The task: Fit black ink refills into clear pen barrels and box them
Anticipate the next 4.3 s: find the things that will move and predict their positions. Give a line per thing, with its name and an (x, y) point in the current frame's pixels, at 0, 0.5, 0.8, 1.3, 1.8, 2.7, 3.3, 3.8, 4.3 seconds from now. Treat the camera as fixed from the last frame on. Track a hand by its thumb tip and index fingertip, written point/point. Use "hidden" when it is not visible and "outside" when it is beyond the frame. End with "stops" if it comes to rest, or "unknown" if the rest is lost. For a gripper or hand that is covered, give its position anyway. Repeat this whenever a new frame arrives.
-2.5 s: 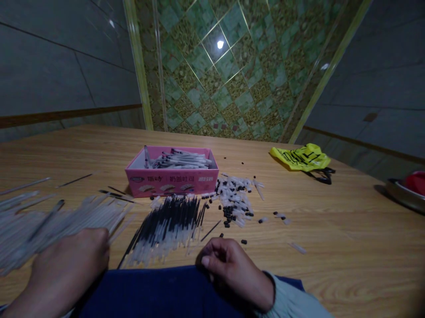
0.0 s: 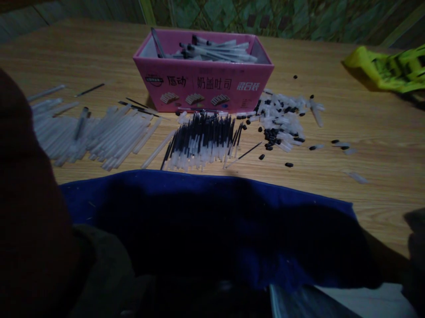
clear pen barrel: hidden hidden hidden (188, 103) (188, 111) (204, 130) (200, 125) (195, 126) (198, 127)
black ink refill: hidden hidden hidden hidden (265, 131) (290, 120) (209, 125) (197, 126) (200, 128)

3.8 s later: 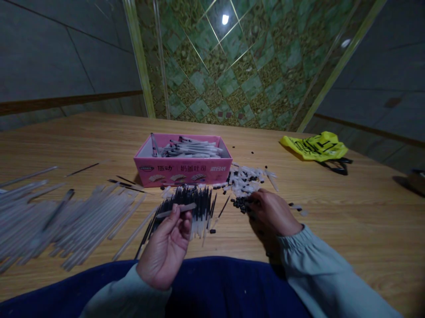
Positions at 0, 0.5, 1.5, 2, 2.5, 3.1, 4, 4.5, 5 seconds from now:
clear pen barrel: (176, 210) (179, 212) (185, 215) (185, 216) (187, 218) (186, 219) (188, 219) (188, 219) (186, 215)
black ink refill: (178, 210) (180, 212) (186, 215) (186, 216) (188, 219) (187, 219) (188, 219) (188, 219) (186, 215)
small black end plug: hidden hidden (216, 222) (218, 219) (219, 221) (218, 221) (218, 226) (219, 225) (204, 235)
left hand: (179, 213)/(180, 208) (182, 213)/(184, 210) (194, 215)/(195, 214) (198, 216)/(197, 215) (203, 216)/(201, 218) (203, 218)/(200, 218) (203, 217)/(200, 218) (203, 216)/(199, 218) (192, 212)/(197, 213)
right hand: (253, 204)/(250, 203) (243, 206)/(240, 204) (220, 226)/(214, 214) (222, 222)/(224, 217) (217, 227)/(223, 220) (220, 219)/(219, 225) (219, 224)/(223, 236) (221, 220)/(227, 237) (251, 204)/(252, 203)

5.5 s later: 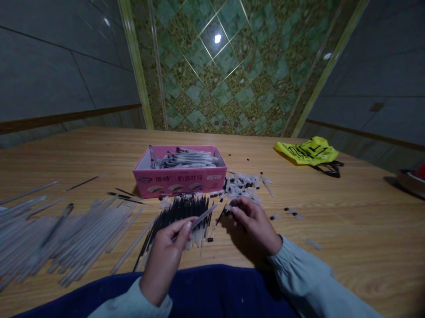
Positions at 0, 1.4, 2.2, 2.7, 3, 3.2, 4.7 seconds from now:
clear pen barrel: (197, 222) (199, 218) (203, 226) (211, 226) (212, 227) (212, 228) (208, 155)
black ink refill: (197, 222) (199, 218) (203, 226) (211, 226) (212, 227) (212, 228) (208, 155)
translucent pen cap: (230, 208) (221, 220) (233, 208) (231, 211) (227, 216) (227, 218) (218, 155)
left hand: (191, 222)/(194, 220) (196, 225)/(201, 223) (200, 228)/(203, 231) (204, 229)/(206, 237) (204, 230)/(207, 242) (205, 233)/(207, 241) (144, 230)/(146, 231)
right hand: (233, 207)/(230, 208) (223, 217)/(221, 224) (236, 205)/(234, 203) (233, 209)/(231, 207) (229, 216)/(227, 213) (228, 219)/(226, 216) (215, 161)/(213, 158)

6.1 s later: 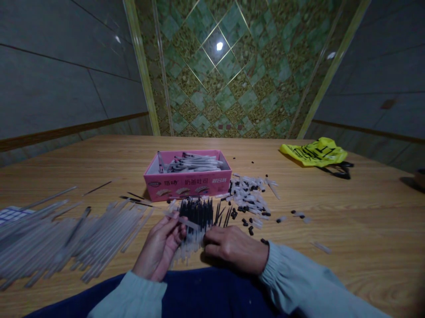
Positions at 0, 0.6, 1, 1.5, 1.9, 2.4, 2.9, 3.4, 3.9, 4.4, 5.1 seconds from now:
black ink refill: hidden (224, 233) (227, 225) (230, 229) (222, 228) (193, 219) (185, 215) (186, 215) (186, 217) (189, 221) (190, 221)
left hand: (180, 219)/(180, 216) (176, 219)/(177, 215) (179, 220)/(180, 215) (181, 222)/(182, 217) (184, 223)/(185, 219) (186, 223)/(185, 219) (179, 220)/(181, 213) (179, 220)/(180, 213) (181, 220)/(182, 215) (187, 222)/(189, 220) (188, 223)/(190, 221)
right hand: (209, 256)/(210, 255) (240, 230)/(236, 224) (244, 227)/(244, 224) (252, 236)/(243, 237) (241, 237)/(235, 235) (227, 215)/(221, 211) (249, 204)/(246, 205) (247, 208)/(245, 209) (244, 216)/(242, 215) (217, 225)/(215, 220) (218, 227)/(217, 224)

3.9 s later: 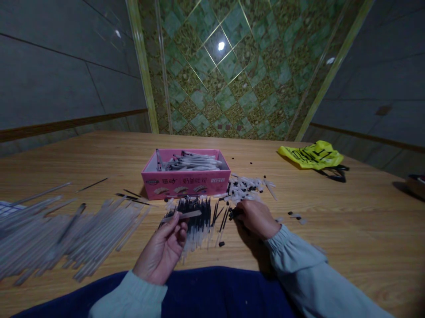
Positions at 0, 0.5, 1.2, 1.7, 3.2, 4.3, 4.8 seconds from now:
left hand: (178, 220)/(179, 214) (185, 222)/(187, 220) (186, 222)/(187, 221) (185, 222)/(187, 221) (190, 220)/(188, 220) stops
right hand: (241, 216)/(239, 215) (215, 225)/(213, 220) (216, 227)/(215, 224) (219, 217)/(218, 215) (217, 226)/(214, 224) (214, 225)/(217, 235) (213, 226)/(217, 236)

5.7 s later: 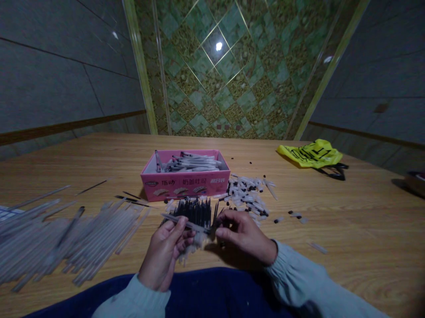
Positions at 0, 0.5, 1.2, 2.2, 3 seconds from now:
clear pen barrel: (187, 223) (188, 225) (189, 219) (210, 227) (206, 233)
black ink refill: (187, 223) (188, 225) (189, 219) (210, 227) (206, 233)
small black end plug: (211, 232) (209, 241) hidden hidden hidden
translucent pen cap: hidden hidden hidden (224, 212) (220, 223)
left hand: (190, 220)/(189, 222) (189, 219)/(190, 220) (190, 221)/(195, 219) (208, 233)/(209, 236) (203, 238)/(206, 238)
right hand: (216, 230)/(219, 229) (210, 230)/(211, 252) (241, 209)/(239, 210) (221, 215)/(223, 211) (217, 225)/(220, 228)

